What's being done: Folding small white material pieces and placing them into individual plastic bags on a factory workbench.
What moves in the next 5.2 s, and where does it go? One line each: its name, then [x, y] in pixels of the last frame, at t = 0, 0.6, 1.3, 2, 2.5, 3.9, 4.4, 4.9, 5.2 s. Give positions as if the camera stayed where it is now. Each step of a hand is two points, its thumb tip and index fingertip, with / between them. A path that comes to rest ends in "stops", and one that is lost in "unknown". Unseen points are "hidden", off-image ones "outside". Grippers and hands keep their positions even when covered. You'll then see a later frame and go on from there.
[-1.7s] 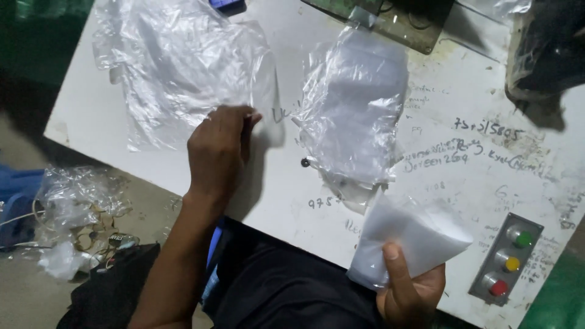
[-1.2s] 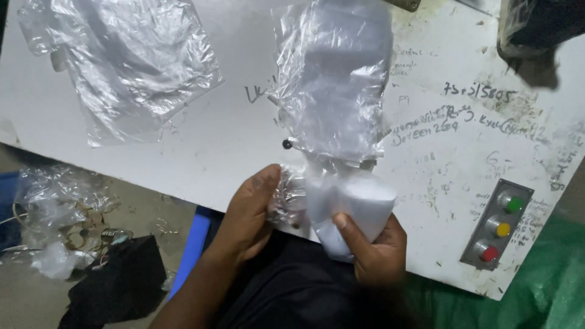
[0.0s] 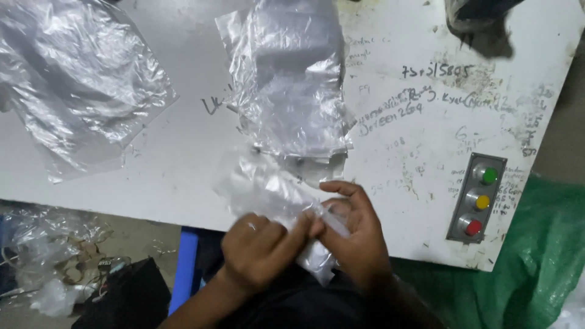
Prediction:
stack of white translucent sheets: [318, 233] [370, 191] [355, 191] [346, 209] [326, 250] [312, 205] [351, 227] [341, 218] [403, 183]
clear plastic bag: [279, 206] [368, 190] [357, 188] [345, 206] [326, 248] [312, 203] [351, 227] [341, 218] [403, 181]
left hand: [314, 218]/[307, 206] [355, 219]/[347, 202] [353, 193]/[356, 196] [336, 194]/[334, 198] [328, 208]/[312, 209] [327, 248]/[325, 251] [339, 245]/[330, 242] [326, 222]/[328, 208] [250, 99]/[247, 96]
right hand: [310, 221]/[321, 191] [414, 210]/[400, 197] [383, 206]/[383, 215] [345, 235]/[360, 204] [341, 221]/[347, 223] [483, 138]/[456, 162] [351, 223]/[369, 215] [341, 214]/[359, 183] [413, 172]/[459, 150]

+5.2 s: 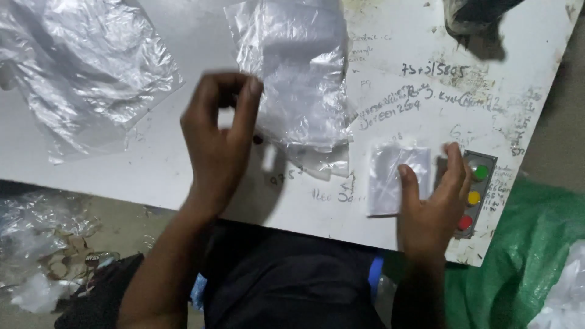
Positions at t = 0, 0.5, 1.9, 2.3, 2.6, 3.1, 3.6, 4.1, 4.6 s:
stack of white translucent sheets: [297, 80] [313, 75] [308, 263] [293, 267] [302, 255] [332, 218] [341, 210] [336, 203] [336, 205]
small bunch of clear plastic bags: hidden hidden hidden hidden hidden hidden [135, 67] [145, 74] [156, 87]
left hand: [261, 89]/[257, 87] [312, 54]/[287, 47] [272, 277]/[271, 287] [271, 294]/[273, 226] [290, 256]/[269, 234] [303, 239]/[304, 205] [101, 44]/[110, 69] [103, 50]/[113, 76] [53, 59]/[79, 72]
right hand: [409, 168]/[452, 148] [286, 198]/[300, 153] [363, 243]/[366, 231] [305, 303]/[295, 259] [312, 284]/[310, 248] [322, 238]/[324, 212] [327, 217]/[337, 189] [320, 212]/[327, 192] [322, 214]/[334, 189]

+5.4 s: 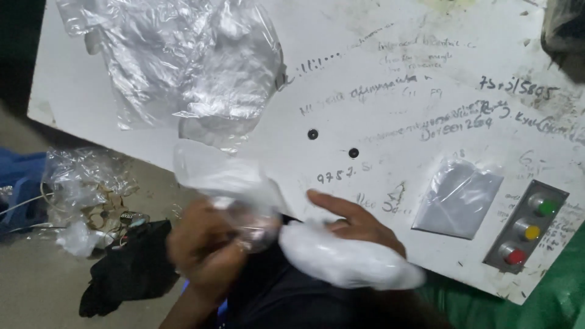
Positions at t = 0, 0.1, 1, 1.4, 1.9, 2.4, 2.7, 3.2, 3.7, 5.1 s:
stack of white translucent sheets: [347, 258] [334, 238] [372, 203] [379, 188] [374, 150] [354, 181] [365, 203] [360, 199] [362, 206] [392, 142]
clear plastic bag: [229, 187] [296, 207] [352, 166] [368, 182] [370, 147] [356, 177] [364, 199] [361, 196] [362, 204] [393, 140]
left hand: [267, 220]/[240, 222] [288, 215]/[275, 219] [351, 178]/[346, 179] [424, 223]/[415, 209] [371, 176]/[381, 141] [360, 162]/[360, 152] [352, 188]/[355, 179] [337, 172]/[359, 162] [352, 171]/[344, 170] [393, 185]/[387, 185]
right hand: [331, 215]/[328, 248] [336, 264]/[326, 228] [380, 203]/[375, 170] [383, 211]/[370, 180] [380, 174]/[394, 152] [346, 218]/[362, 180] [363, 204]/[407, 153] [370, 205]/[385, 176] [378, 183]/[382, 186] outside

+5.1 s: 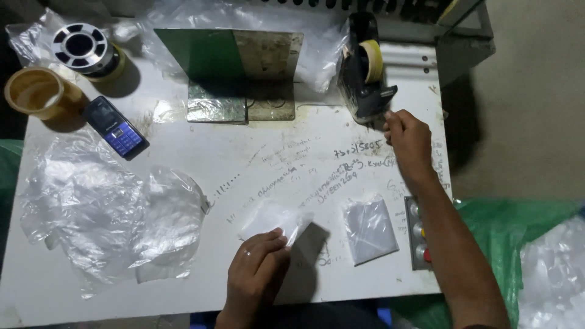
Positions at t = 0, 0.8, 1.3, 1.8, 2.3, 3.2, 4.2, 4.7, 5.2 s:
stack of white translucent sheets: [369, 230] [369, 230] [369, 230] [502, 241] hidden hidden hidden hidden hidden
clear plastic bag: [369, 228] [369, 228] [369, 228] [502, 241] hidden hidden hidden hidden hidden
stack of white translucent sheets: [274, 225] [340, 251] [363, 217] [489, 232] hidden hidden hidden hidden hidden
clear plastic bag: [274, 223] [340, 249] [363, 215] [489, 232] hidden hidden hidden hidden hidden
stack of white translucent sheets: hidden hidden hidden hidden hidden outside [321, 324] [339, 270] [350, 252]
stack of white translucent sheets: hidden hidden hidden hidden hidden [294, 26] [277, 188] stops
left hand: [287, 251]/[284, 253] [310, 245]/[307, 238] [314, 244]/[309, 234] [322, 254]/[327, 237] [215, 137]/[216, 127] [106, 2]/[88, 12] outside/[311, 325] [285, 325]/[265, 293] outside/[346, 297]
right hand: [386, 111]/[381, 130] [338, 240]/[343, 233] [360, 213]/[386, 202] [466, 237]/[502, 244] [480, 230]/[491, 205] [308, 55]/[325, 37] outside/[338, 327] [337, 295]/[346, 290] [341, 272]/[338, 260]

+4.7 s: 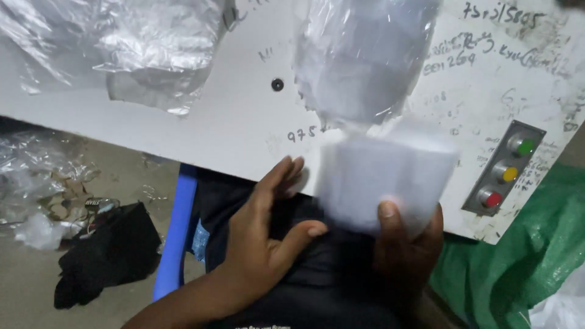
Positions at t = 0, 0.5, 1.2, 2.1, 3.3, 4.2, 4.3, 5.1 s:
stack of white translucent sheets: [388, 183] [424, 168] [410, 171] [306, 163] [342, 149] [340, 183] [331, 164] [321, 222]
clear plastic bag: hidden hidden [184, 36] [292, 150] [346, 139] [342, 176] [332, 154] [321, 220]
left hand: [317, 224]/[299, 176] [366, 261]/[424, 224] [189, 78]/[173, 47] [333, 172]/[318, 182] [332, 157]/[340, 139] [325, 171]/[325, 169] [325, 156]/[320, 154] [323, 176]/[307, 177]
right hand: [375, 209]/[385, 207] [402, 187]/[395, 171] [395, 184]/[414, 156] [329, 199]/[319, 171] [352, 163]/[353, 148] [335, 205]/[371, 170] [319, 221]/[339, 194] [332, 188]/[340, 173]

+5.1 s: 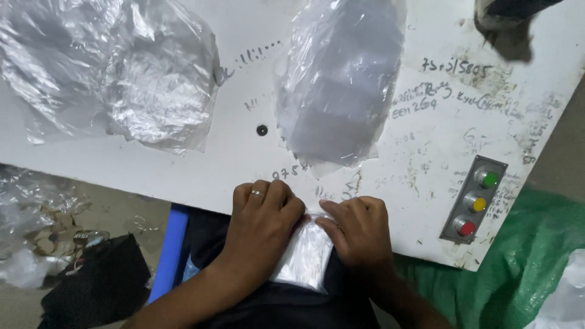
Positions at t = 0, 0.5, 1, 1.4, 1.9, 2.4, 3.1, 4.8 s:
stack of white translucent sheets: [306, 254] [276, 200] [282, 196] [283, 186] [319, 215] [362, 227] hidden hidden
clear plastic bag: [306, 252] [276, 198] [282, 194] [283, 184] [319, 215] [362, 227] hidden hidden
stack of white translucent sheets: [340, 80] [340, 80] [340, 80] [340, 80] [340, 80] [340, 80] [378, 95] [378, 196]
left hand: [307, 210]/[293, 211] [279, 249]/[279, 239] [298, 238]/[299, 237] [307, 229]/[307, 229] [311, 220]/[301, 207] [328, 228]/[331, 203] [329, 104]/[348, 76] [158, 125]/[150, 131]
right hand: [316, 220]/[324, 206] outside [560, 19]/[541, 52] [384, 204]/[367, 222] [332, 225]/[340, 244] [362, 236]/[369, 219] unknown

